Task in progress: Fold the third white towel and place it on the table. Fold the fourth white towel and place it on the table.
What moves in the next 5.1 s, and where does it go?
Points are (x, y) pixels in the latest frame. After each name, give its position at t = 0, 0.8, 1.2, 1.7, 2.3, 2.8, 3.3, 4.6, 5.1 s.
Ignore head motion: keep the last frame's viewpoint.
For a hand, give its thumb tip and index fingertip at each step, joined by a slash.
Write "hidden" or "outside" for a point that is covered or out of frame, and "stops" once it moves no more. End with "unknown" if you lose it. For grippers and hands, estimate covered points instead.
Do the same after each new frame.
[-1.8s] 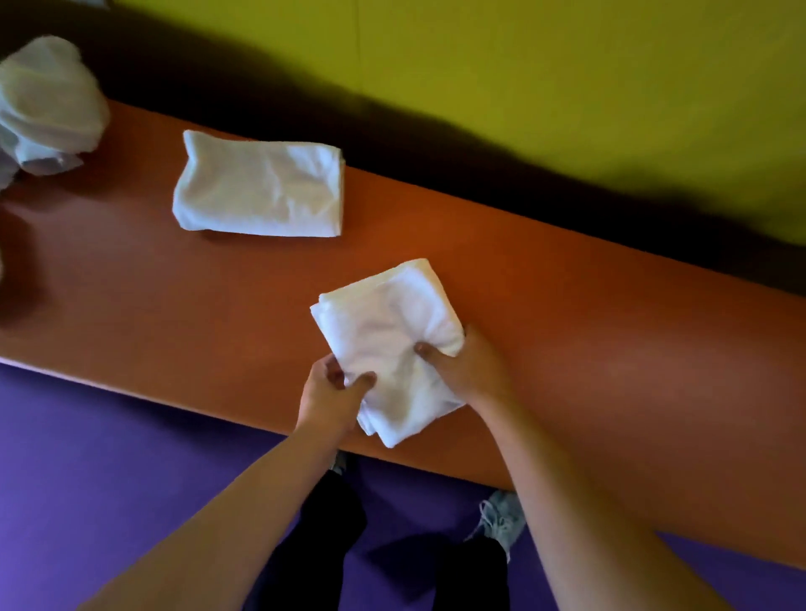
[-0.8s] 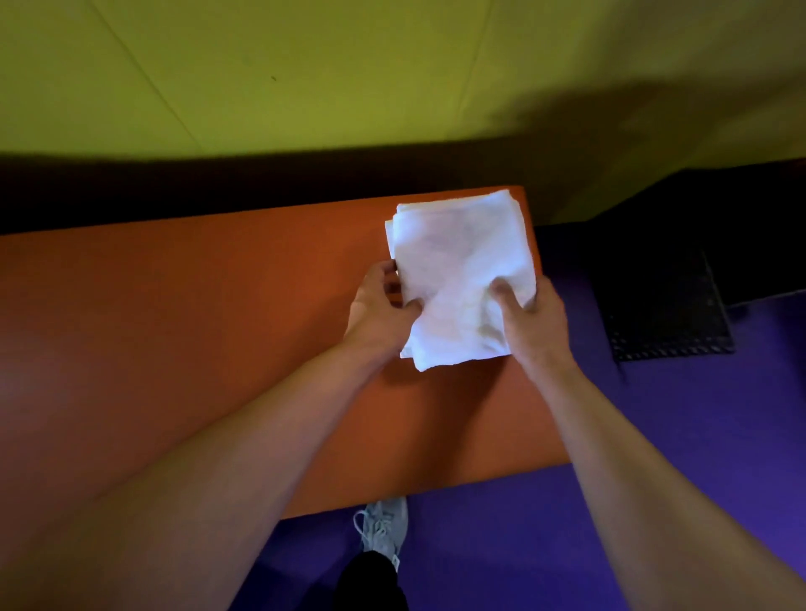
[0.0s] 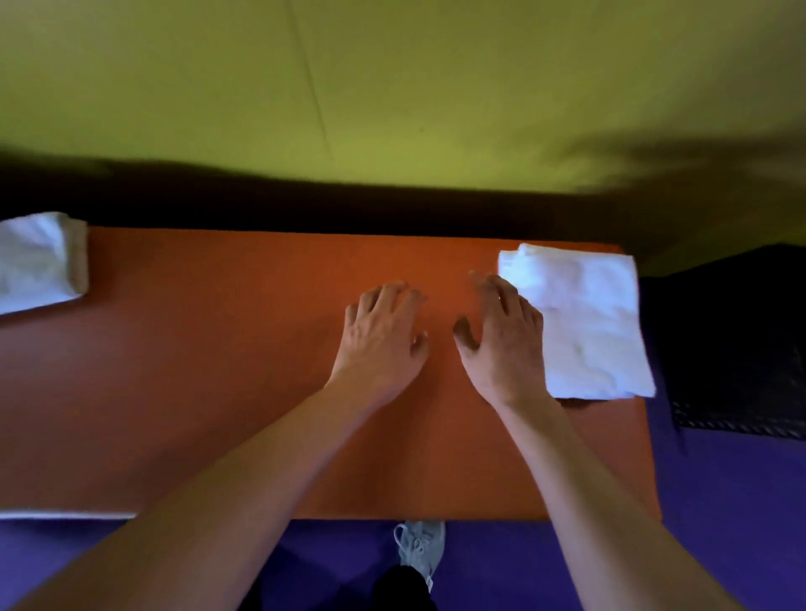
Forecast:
narrow folded white towel stack: (35, 261) (35, 261) (42, 270) (183, 305) (406, 313) (442, 302) (453, 308) stops
left hand: (424, 330)/(425, 289) outside outside (82, 330)/(76, 283) (375, 387)/(351, 354) (397, 371)/(399, 331) (309, 335)/(306, 290) outside outside
right hand: (461, 320)/(475, 276) (50, 288)/(75, 254) (35, 268)/(99, 263) (201, 305)/(216, 298) (441, 279)/(451, 262) (437, 343)/(446, 302) (372, 312)/(378, 271) outside outside

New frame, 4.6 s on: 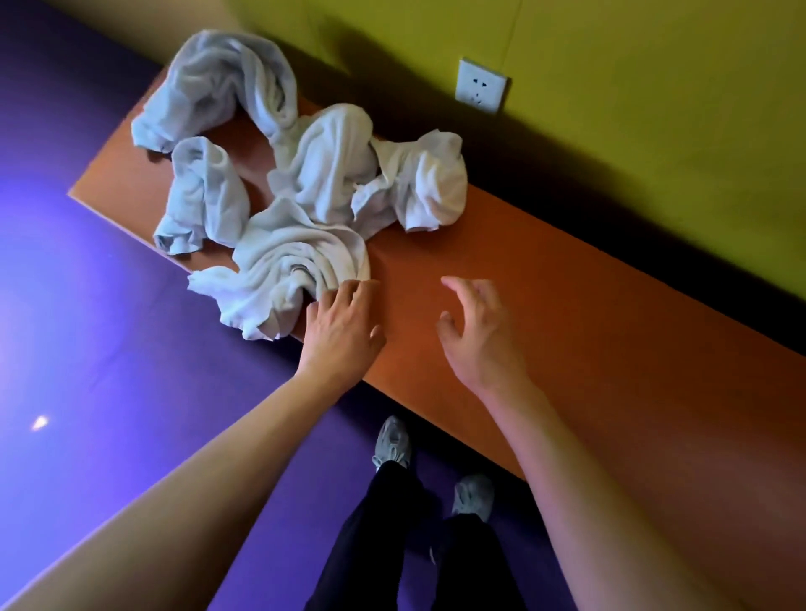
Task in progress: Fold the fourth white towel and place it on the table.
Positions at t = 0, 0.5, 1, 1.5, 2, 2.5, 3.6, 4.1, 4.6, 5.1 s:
large cream-white towel: (287, 267) (298, 272) (378, 314) (504, 393) (554, 387) (569, 434) (556, 386) (544, 363) (558, 355) (549, 353)
left hand: (377, 331)/(373, 289) (350, 304)/(355, 291) (414, 324)/(418, 314) (486, 344)/(496, 330) (474, 327)/(486, 302) (444, 364)/(455, 335) (500, 235)/(485, 225) (567, 265)/(571, 234) (731, 601)/(719, 573) (705, 561)/(721, 546)
right hand: (445, 315)/(446, 279) (418, 310)/(417, 278) (479, 338)/(478, 332) (651, 437)/(682, 430) (787, 470)/(791, 465) outside outside outside outside outside

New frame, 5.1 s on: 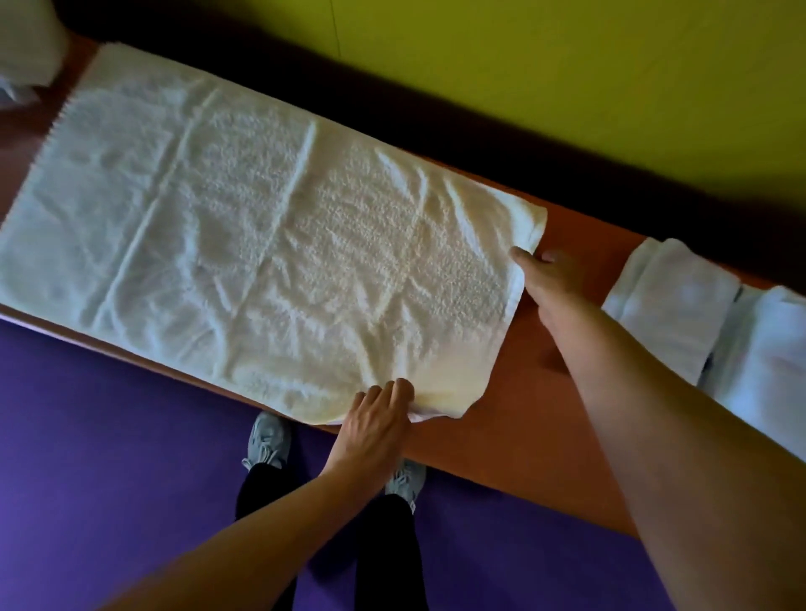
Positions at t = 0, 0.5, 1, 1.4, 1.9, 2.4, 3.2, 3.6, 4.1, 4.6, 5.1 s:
large cream-white towel: (271, 246) (297, 258) (303, 260) (162, 245) (113, 233) (210, 243) (199, 287) (148, 282) (172, 220) (217, 215) (230, 225)
left hand: (384, 422)/(405, 403) (442, 425)/(435, 390) (364, 425)/(349, 443) (58, 359)/(93, 389) outside (61, 337)/(55, 357) (37, 385)/(24, 400) outside (35, 150)/(31, 150) (125, 144)/(126, 128) (204, 280)/(228, 241)
right hand: (520, 244)/(534, 252) (566, 246)/(561, 268) (574, 159)/(565, 166) (285, 17)/(264, 22) (133, 42)/(133, 55) (232, 253)/(240, 246) (289, 443)/(284, 449) (292, 388)/(291, 390) (319, 189)/(330, 193) (335, 192)/(361, 172) (316, 230)/(340, 205)

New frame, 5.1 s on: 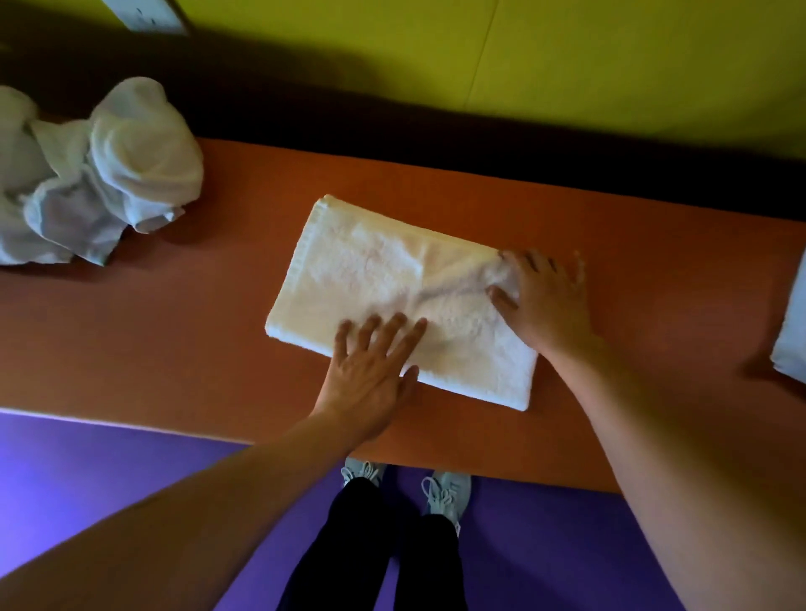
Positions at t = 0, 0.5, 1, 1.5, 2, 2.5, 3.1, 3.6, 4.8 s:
large cream-white towel: (409, 302) (423, 285) (424, 281) (428, 276) (417, 345) (401, 324) (402, 342) (511, 339) (762, 320)
left hand: (413, 367)/(416, 320) (410, 365)/(416, 318) (388, 419)/(386, 360) (394, 407)/(396, 374) (352, 376)/(337, 408) (323, 303)/(323, 326) (351, 358)/(346, 359) (526, 352)/(513, 339) outside
right hand: (492, 289)/(506, 258) (485, 393)/(505, 362) (466, 431)/(466, 385) (451, 435)/(467, 381) (512, 395)/(508, 383) (454, 286)/(467, 282) (478, 344)/(477, 355) (681, 386)/(665, 386) outside

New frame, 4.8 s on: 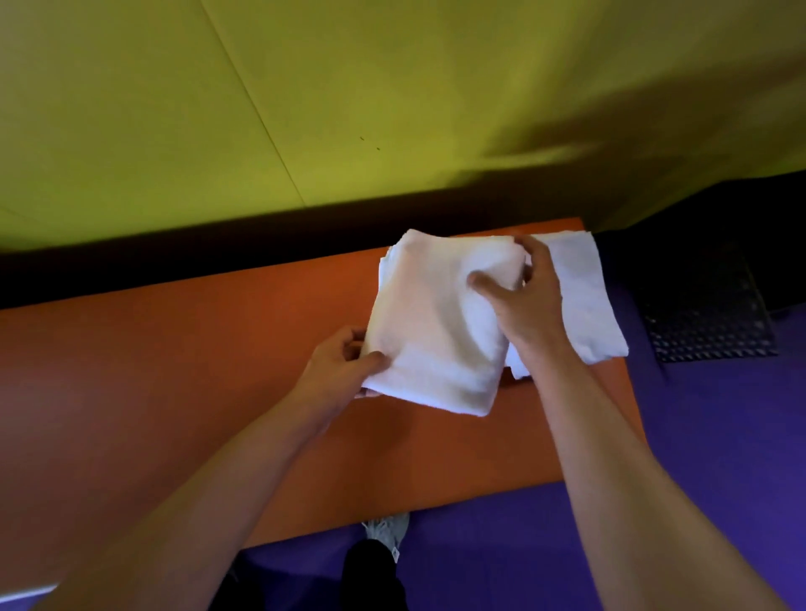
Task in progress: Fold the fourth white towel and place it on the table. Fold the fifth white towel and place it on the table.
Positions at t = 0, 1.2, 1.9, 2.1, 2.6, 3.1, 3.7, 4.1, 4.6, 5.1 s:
large cream-white towel: (441, 321) (451, 307) stops
left hand: (386, 357)/(380, 336) (102, 437)/(91, 389) outside outside outside outside outside outside outside outside
right hand: (471, 276)/(508, 235) (191, 380)/(196, 337) outside outside outside outside outside outside outside outside

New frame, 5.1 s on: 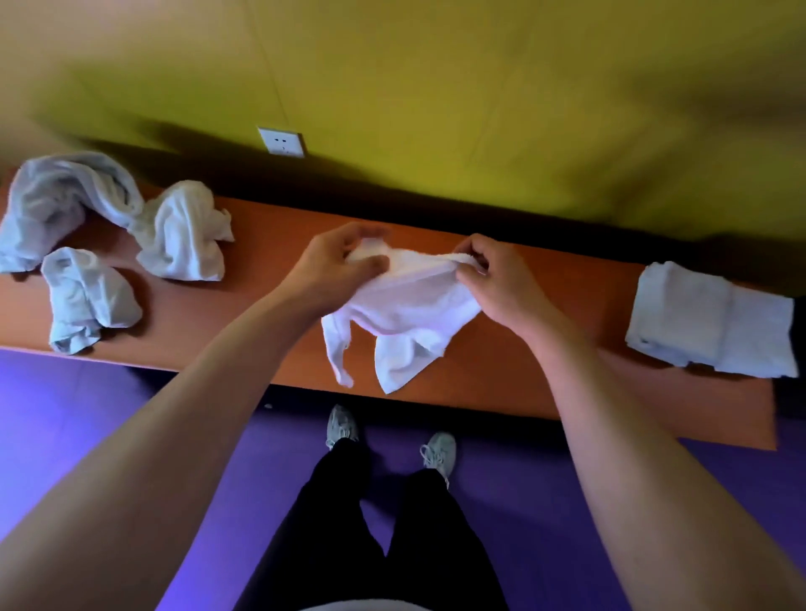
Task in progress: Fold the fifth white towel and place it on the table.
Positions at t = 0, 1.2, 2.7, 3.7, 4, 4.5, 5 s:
small white towel: (403, 305) (461, 324) (425, 311) (426, 307) (439, 302) (410, 298) (369, 307)
left hand: (387, 261)/(391, 240) (392, 274)/(414, 261) (326, 250)/(321, 230) (526, 392)/(532, 372) (535, 361)/(530, 362) (430, 349)/(434, 362) (327, 360)/(333, 371)
right hand: (462, 273)/(455, 266) (577, 342)/(576, 325) (560, 270)/(561, 264) (553, 272)/(552, 282) (557, 259)/(557, 265) (463, 219)/(465, 222) (341, 222)/(346, 221)

